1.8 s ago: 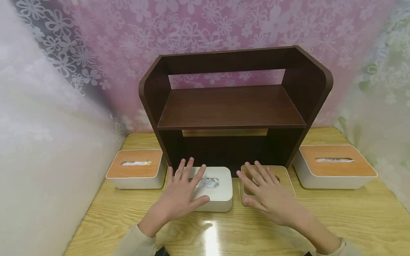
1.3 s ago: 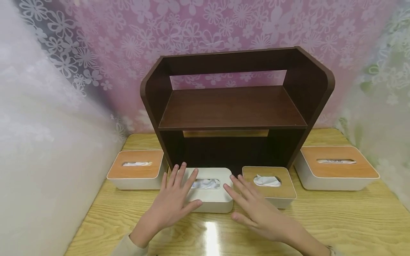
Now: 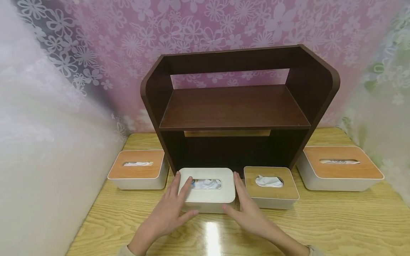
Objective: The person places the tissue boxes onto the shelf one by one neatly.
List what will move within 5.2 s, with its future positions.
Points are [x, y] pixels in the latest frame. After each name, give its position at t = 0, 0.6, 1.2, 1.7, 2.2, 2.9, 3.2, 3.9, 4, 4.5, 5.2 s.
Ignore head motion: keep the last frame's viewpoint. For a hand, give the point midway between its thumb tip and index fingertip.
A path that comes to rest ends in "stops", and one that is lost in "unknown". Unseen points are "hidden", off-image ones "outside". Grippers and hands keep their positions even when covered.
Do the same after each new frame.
all-white tissue box: [206, 189] [206, 189] [205, 188] [205, 187] [204, 184] [204, 177] [204, 174] [204, 168] [204, 167] [205, 164] [204, 161]
left hand: [199, 193] [193, 190] [187, 188] [188, 187] [188, 183] [187, 176] [188, 174] [192, 171] [192, 170] [192, 168] [191, 164]

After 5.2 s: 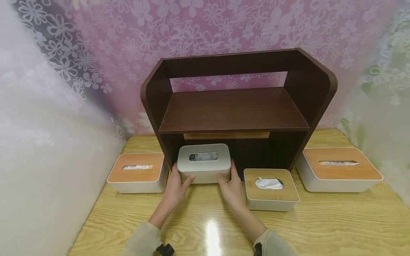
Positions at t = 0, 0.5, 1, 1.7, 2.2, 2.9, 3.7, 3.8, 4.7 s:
all-white tissue box: [204, 163] [204, 159] [204, 157] stops
right hand: [229, 165] [229, 163] [229, 160] [228, 157] [230, 165] [223, 170] [272, 170] [283, 169] [289, 176]

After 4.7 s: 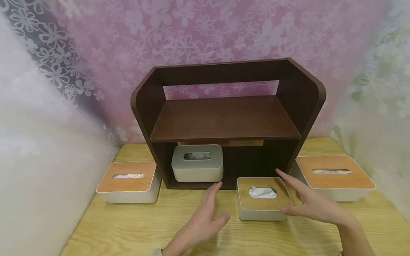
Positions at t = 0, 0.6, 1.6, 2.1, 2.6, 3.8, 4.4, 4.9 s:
small tissue box with bamboo lid: [263, 197] [263, 197] [263, 197] [263, 197] [258, 200] [252, 190] [250, 182] [250, 177]
left hand: [230, 195] [235, 203] [237, 208] [243, 213] [240, 211] [235, 197] [235, 182] [235, 178]
right hand: [282, 187] [279, 193] [276, 196] [277, 191] [274, 193] [272, 188] [273, 180] [272, 176]

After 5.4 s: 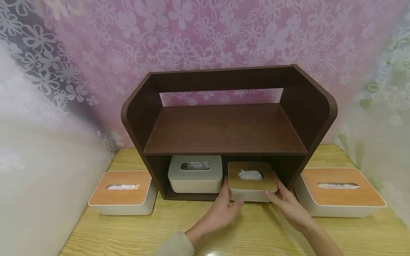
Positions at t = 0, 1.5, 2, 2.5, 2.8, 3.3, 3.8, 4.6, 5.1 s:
small tissue box with bamboo lid: [251, 181] [251, 172] stops
left hand: [237, 184] [238, 175] [238, 178] [237, 184] [236, 188] [238, 189] [233, 191] [194, 201] [162, 199]
right hand: [274, 179] [274, 172] [273, 177] [272, 184] [273, 186] [274, 186] [272, 189] [238, 190] [203, 206]

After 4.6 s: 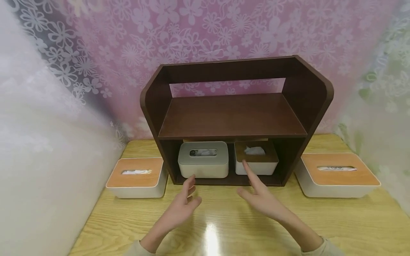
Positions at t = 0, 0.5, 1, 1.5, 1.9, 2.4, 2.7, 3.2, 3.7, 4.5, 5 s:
left hand: [203, 184] [175, 181] [141, 179] [111, 176] [114, 177] [122, 181] [120, 180] [124, 177] [129, 181] [130, 181] [129, 184]
right hand: [243, 173] [212, 188] [186, 195] [176, 192] [171, 192] [163, 188] [164, 188] [164, 183] [162, 180] stops

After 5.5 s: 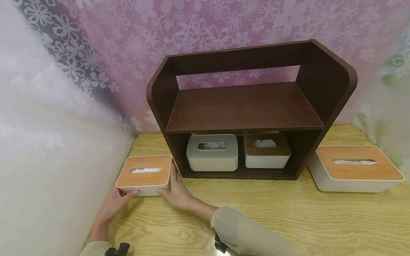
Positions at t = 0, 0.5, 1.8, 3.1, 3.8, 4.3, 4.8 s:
tissue box with orange wooden lid: [145, 174] [146, 179] [144, 184] [147, 173] [172, 151] [190, 140] [195, 128]
left hand: [138, 180] [137, 184] [134, 193] [133, 185] [154, 164] [171, 152] [176, 141]
right hand: [171, 174] [172, 178] [175, 184] [187, 181] [212, 162] [228, 150] [233, 139]

